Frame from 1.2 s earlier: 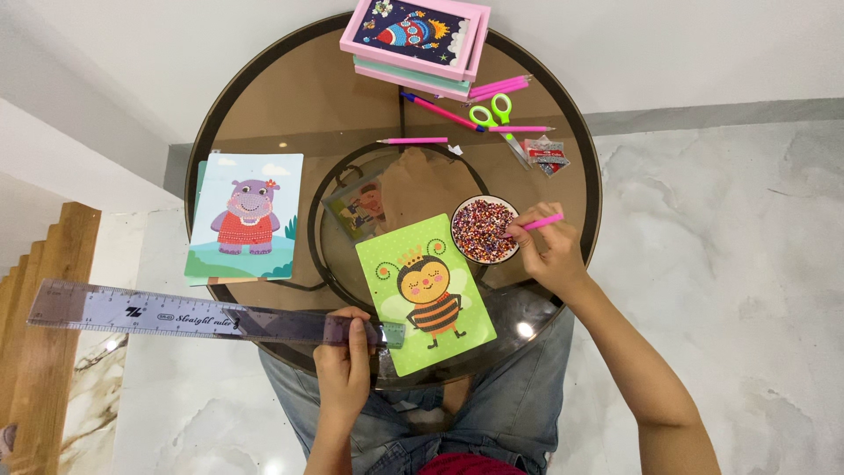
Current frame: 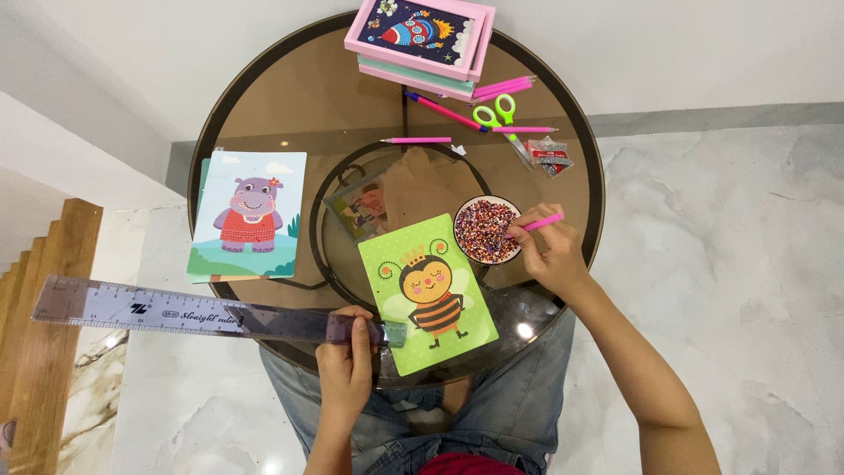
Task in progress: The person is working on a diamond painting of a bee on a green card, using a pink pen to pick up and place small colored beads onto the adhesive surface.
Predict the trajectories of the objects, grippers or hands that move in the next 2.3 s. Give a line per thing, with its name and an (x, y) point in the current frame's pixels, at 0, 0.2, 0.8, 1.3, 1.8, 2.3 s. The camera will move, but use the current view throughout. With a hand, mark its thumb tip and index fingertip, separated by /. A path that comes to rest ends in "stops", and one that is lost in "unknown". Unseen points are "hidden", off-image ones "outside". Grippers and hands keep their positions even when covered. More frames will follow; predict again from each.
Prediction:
transparent purple ruler: (219, 317) (218, 318) (213, 332) (300, 237) (310, 238) (317, 233)
pink diamond painting pen: (535, 224) (532, 225) (560, 237) (465, 284) (461, 289) (457, 290)
left hand: (358, 324)/(369, 321) (358, 324)/(369, 319) (360, 322)/(370, 314) (408, 298)/(411, 302) (414, 296)/(417, 296) (416, 295)/(416, 292)
right hand: (510, 228)/(512, 230) (509, 229)/(510, 231) (533, 230)/(523, 236) (442, 289)/(443, 297) stops

